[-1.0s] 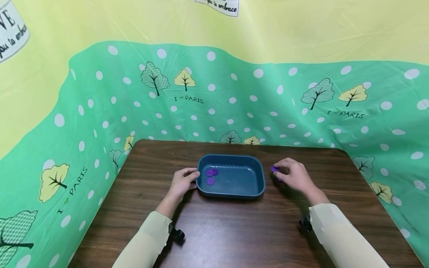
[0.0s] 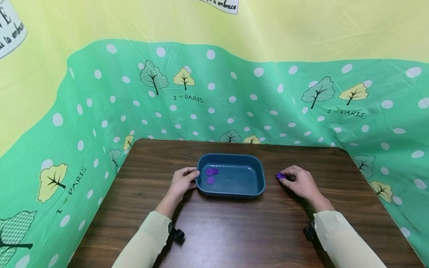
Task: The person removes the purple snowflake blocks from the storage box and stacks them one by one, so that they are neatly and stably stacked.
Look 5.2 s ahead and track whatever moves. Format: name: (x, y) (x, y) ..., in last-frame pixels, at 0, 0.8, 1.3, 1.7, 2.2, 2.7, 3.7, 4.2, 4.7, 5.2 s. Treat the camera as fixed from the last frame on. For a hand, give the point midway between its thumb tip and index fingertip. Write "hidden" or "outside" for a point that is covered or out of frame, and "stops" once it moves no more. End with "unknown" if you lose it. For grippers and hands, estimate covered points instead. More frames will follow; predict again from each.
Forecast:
right hand: (289, 177) (289, 178) (289, 174) (279, 167) (256, 164) (236, 166) (220, 173) stops

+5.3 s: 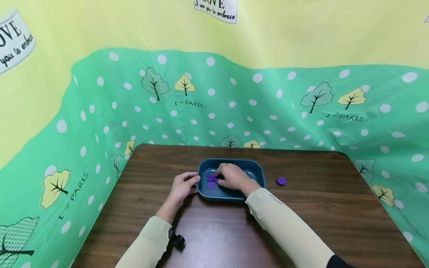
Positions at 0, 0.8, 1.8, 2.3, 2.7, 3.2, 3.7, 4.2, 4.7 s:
purple snowflake block: (216, 176) (223, 172) (248, 169) (262, 168) (274, 171) (282, 177) stops
right hand: (221, 179) (229, 174) (254, 170) (269, 170) (281, 172) (290, 178) (291, 181) stops

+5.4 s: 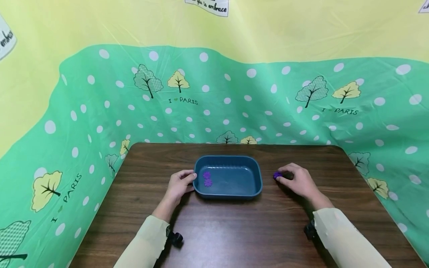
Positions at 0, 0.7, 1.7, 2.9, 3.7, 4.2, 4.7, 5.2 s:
purple snowflake block: (208, 182) (208, 182) (208, 182) (208, 182) (207, 183) (208, 183) (209, 182) (216, 176)
right hand: (285, 175) (263, 164) (223, 171) (213, 183) (213, 185) (212, 184) (215, 183) (221, 178)

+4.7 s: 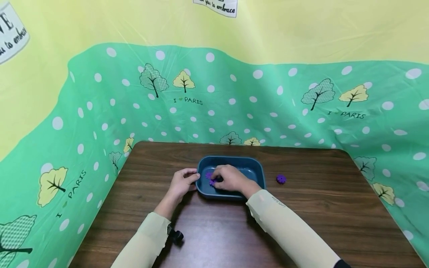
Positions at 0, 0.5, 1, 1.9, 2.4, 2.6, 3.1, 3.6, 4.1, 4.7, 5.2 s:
purple snowflake block: (212, 182) (219, 177) (228, 172) (248, 167) (260, 167) (266, 168) (278, 172) (282, 177) stops
right hand: (218, 184) (224, 179) (234, 174) (254, 169) (267, 168) (273, 169) (285, 173) (290, 178) (289, 179) (289, 179) (282, 169)

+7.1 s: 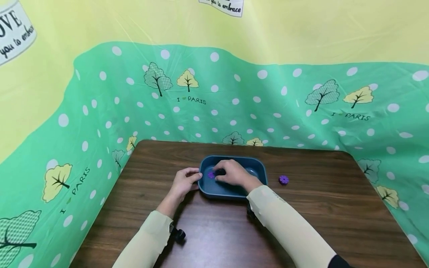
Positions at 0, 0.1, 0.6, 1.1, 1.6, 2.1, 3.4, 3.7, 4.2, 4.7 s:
purple snowflake block: (211, 175) (211, 175) (212, 174) (213, 175) (213, 174) (214, 174) (224, 170) (231, 169) (242, 166) (257, 164)
right hand: (220, 176) (219, 176) (217, 177) (217, 178) (218, 178) (218, 178) (230, 172) (236, 171) (248, 168) (264, 166)

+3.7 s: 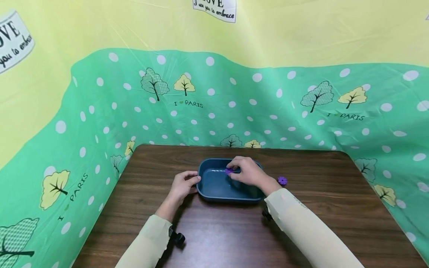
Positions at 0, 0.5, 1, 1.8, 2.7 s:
purple snowflake block: (229, 171) (240, 168) (254, 166) (275, 172) (281, 180)
right hand: (234, 173) (246, 170) (262, 168) (283, 173) (290, 181)

